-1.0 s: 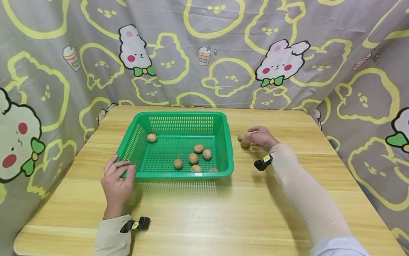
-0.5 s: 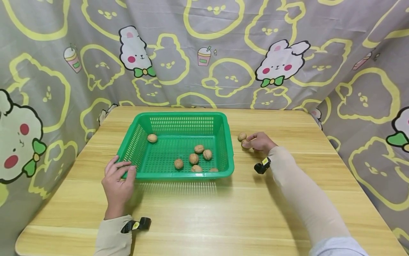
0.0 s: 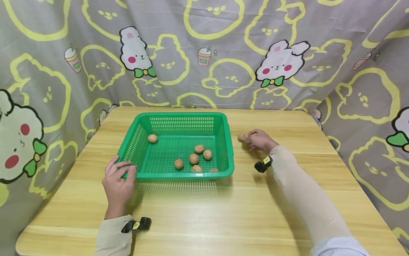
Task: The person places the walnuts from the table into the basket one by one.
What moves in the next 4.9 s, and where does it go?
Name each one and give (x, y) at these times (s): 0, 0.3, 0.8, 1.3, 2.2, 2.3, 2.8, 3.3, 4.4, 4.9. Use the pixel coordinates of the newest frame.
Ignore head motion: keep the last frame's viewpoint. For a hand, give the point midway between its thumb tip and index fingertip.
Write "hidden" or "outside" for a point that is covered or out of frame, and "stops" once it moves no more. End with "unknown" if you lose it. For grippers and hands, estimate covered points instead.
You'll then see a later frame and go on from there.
brown walnut: (247, 140) (246, 135) (244, 130) (242, 128) (232, 120) (231, 120) (220, 119) (212, 121) (211, 145) (211, 145)
right hand: (246, 138) (243, 134) (243, 128) (238, 120) (229, 112) (228, 114) (216, 114) (207, 122) stops

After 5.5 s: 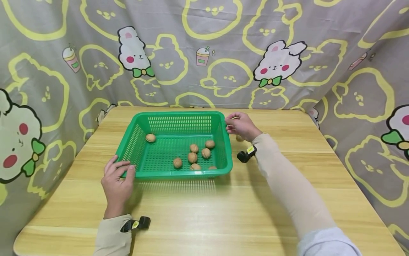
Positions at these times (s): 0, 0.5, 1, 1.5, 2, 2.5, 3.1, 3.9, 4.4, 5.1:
brown walnut: (240, 138) (240, 138) (240, 137) (239, 139) (239, 136) (237, 128) (227, 121) (218, 119) (212, 120) (205, 121)
right hand: (226, 119) (239, 128) (241, 134) (240, 137) (240, 133) (237, 124) (227, 117) (217, 115) (211, 116) (209, 117)

